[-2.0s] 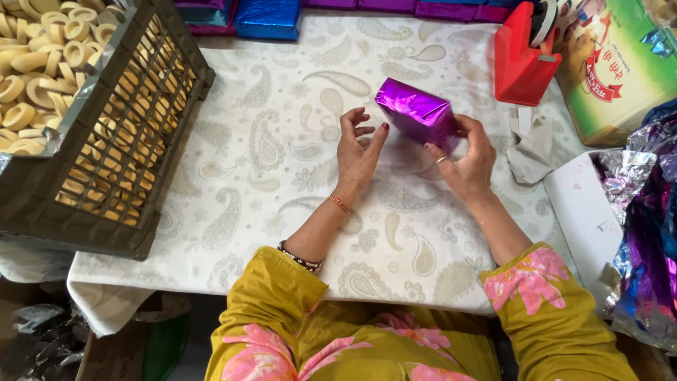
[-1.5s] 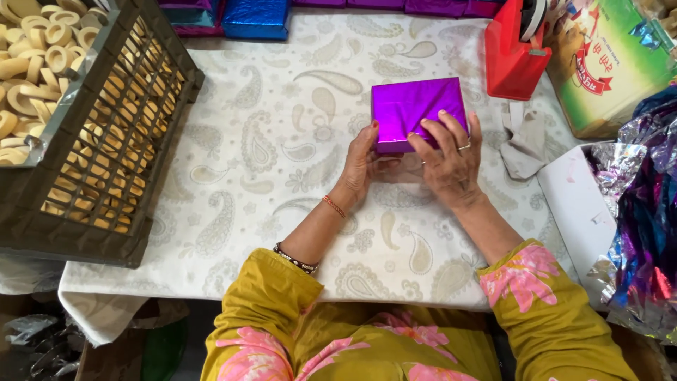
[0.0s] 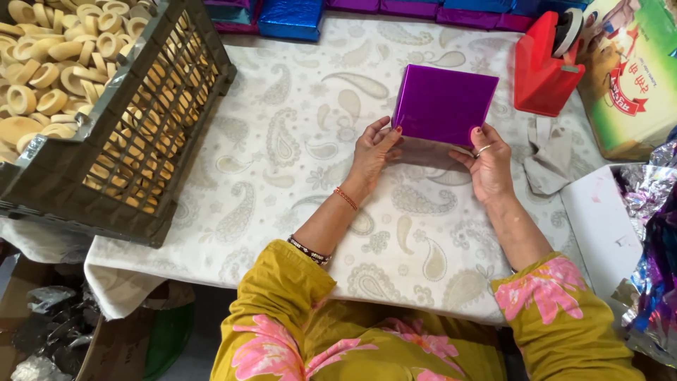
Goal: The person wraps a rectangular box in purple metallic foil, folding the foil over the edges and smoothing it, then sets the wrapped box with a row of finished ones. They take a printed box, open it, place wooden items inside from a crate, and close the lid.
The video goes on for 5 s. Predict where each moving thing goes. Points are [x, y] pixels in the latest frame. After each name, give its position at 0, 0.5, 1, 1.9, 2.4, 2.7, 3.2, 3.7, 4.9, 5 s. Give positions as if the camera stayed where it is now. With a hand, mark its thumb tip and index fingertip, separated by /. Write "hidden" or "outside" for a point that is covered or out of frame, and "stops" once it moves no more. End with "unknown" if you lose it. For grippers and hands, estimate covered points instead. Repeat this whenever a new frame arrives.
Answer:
purple foil-wrapped box: [445, 106] [444, 104] [412, 92] [310, 18] [293, 3] outside outside outside outside outside
left hand: [398, 131]/[390, 119] [406, 132]/[403, 128] [374, 109]/[378, 115] [284, 31]/[290, 42] [295, 34]/[280, 42] [324, 32]/[319, 22] [321, 28]/[293, 13] [322, 25]/[283, 8] [337, 42]/[298, 12] [337, 44]/[298, 17]
right hand: [477, 127]/[467, 121] [478, 126]/[465, 122] [479, 128]/[455, 126] [447, 140]/[438, 142] [444, 144]/[436, 150] stops

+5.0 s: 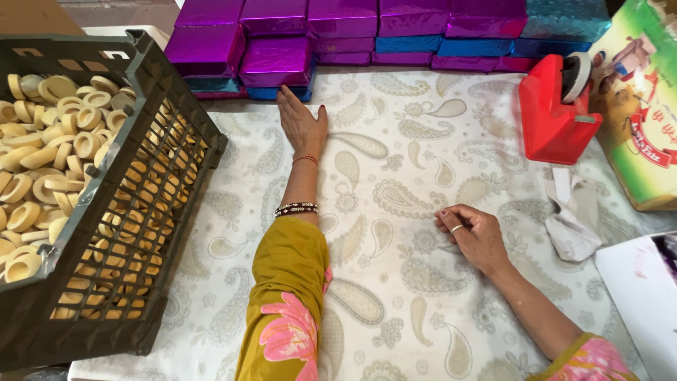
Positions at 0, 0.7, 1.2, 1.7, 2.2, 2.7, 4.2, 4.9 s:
left hand: [323, 107]/[280, 86] [341, 135]/[314, 113] [416, 287]/[405, 241] outside [400, 217]/[387, 183] [400, 223]/[395, 194] stops
right hand: [445, 213]/[439, 216] [445, 211]/[436, 215] [448, 215]/[440, 218] [442, 212]/[434, 214] [441, 211]/[433, 211] [446, 215]/[441, 213] outside outside

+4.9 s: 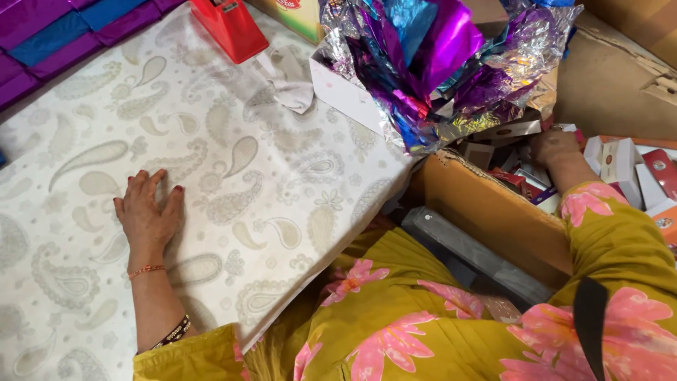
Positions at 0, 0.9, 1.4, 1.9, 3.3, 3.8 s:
cream and pink printed box: [513, 131] [538, 124] [598, 52] outside [200, 177] [211, 178]
white wiping cloth: [291, 88] [291, 88] [291, 88] [291, 88] [271, 72] [164, 191]
left hand: [180, 191]/[161, 172] [180, 189]/[162, 172] [179, 189]/[159, 171] [172, 187]/[154, 170] [172, 178]/[153, 157] [176, 180]/[133, 155]
right hand: [534, 154]/[536, 148] [556, 127]/[557, 104] [596, 49]/[597, 47] [584, 57]/[568, 46] [251, 85]/[252, 60] [174, 199]/[144, 179]

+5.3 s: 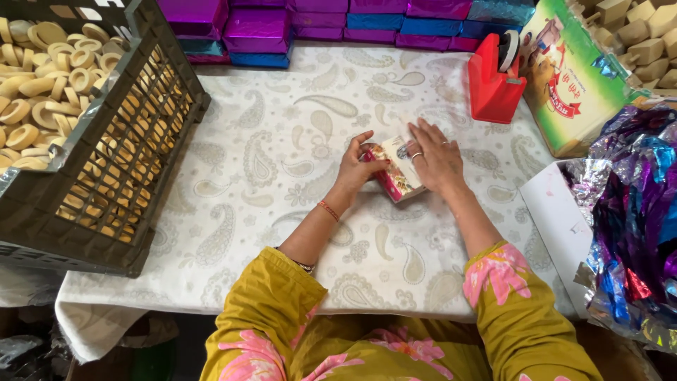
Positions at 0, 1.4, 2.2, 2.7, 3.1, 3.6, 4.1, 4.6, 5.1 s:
cream and pink printed box: [399, 167] [421, 151] [389, 153] [394, 147] [373, 135] [413, 161] [372, 134] [416, 163] [396, 144]
white wiping cloth: hidden [449, 109] [428, 116] [434, 148] [421, 156] [443, 117] [416, 163] [446, 121] [470, 115]
left hand: [388, 163]/[371, 131] [406, 180]/[401, 137] [371, 143]/[367, 134] [367, 136]/[356, 121] [350, 130]/[339, 123] [405, 170]/[377, 137] [362, 141]/[329, 120] [387, 158]/[380, 123] [388, 153]/[358, 120]
right hand: [410, 144]/[412, 126] [465, 133]/[464, 129] [419, 138]/[420, 124] [441, 131]/[415, 133] [415, 139]/[405, 134] [451, 124]/[421, 126] [408, 146]/[400, 143] [451, 133]/[438, 126] [456, 132]/[462, 123]

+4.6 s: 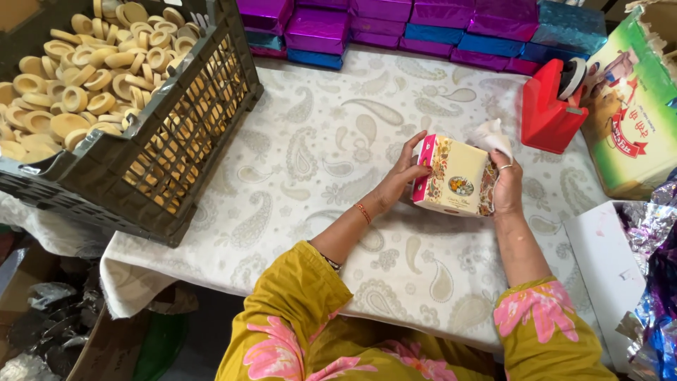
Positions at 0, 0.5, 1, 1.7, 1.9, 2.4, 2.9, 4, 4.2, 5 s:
cream and pink printed box: [455, 177] [438, 156] [470, 166] [395, 130] [399, 135] [456, 173] [457, 154] [467, 168] [464, 168] [421, 155]
white wiping cloth: [493, 139] [520, 136] [419, 167] [469, 187] [476, 186] [414, 164] [511, 134] [451, 164] [498, 132] [467, 158]
left hand: [427, 169]/[424, 132] [429, 163]/[403, 126] [439, 194]/[438, 181] [392, 138]/[369, 126] [396, 142]/[373, 127] [427, 182]/[418, 161] [441, 183]/[425, 129] [445, 191]/[438, 160] [449, 193]/[445, 153] [403, 142]/[390, 128]
right hand: [497, 152]/[484, 143] [504, 151]/[511, 143] [423, 181]/[422, 161] [456, 202]/[455, 169] [470, 197]/[464, 176] [419, 180]/[413, 160] [511, 150]/[519, 130] [455, 165]/[452, 147] [510, 145]/[503, 139] [469, 153]/[455, 146]

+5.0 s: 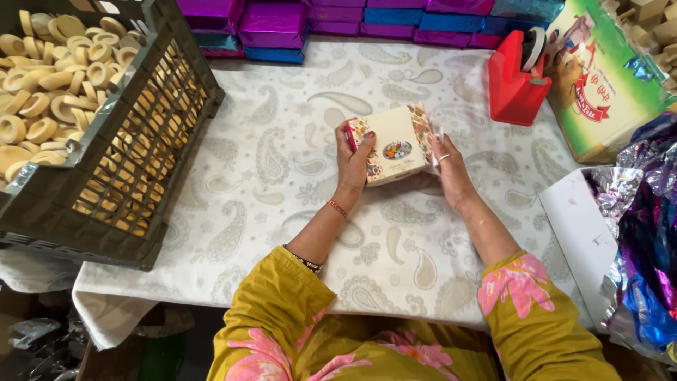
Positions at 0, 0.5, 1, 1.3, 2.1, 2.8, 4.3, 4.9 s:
cream and pink printed box: [390, 145] [393, 151] [426, 155] [416, 158] [423, 161] [428, 157] [405, 159] [431, 162]
white wiping cloth: [436, 143] [436, 159] [463, 128] [461, 128] [455, 131] [415, 154] [438, 158] [468, 129]
left hand: [370, 134]/[356, 121] [372, 138]/[361, 124] [408, 170]/[388, 138] [399, 156]/[381, 134] [388, 149]/[368, 116] [409, 182]/[401, 142] [393, 151]/[377, 137] [413, 183]/[397, 144]
right hand: [436, 138]/[423, 132] [438, 135]/[422, 130] [464, 127]/[448, 125] [462, 133]/[433, 127] [461, 149]/[449, 130] [401, 176]/[411, 143] [449, 133]/[431, 134] [475, 124]/[462, 125]

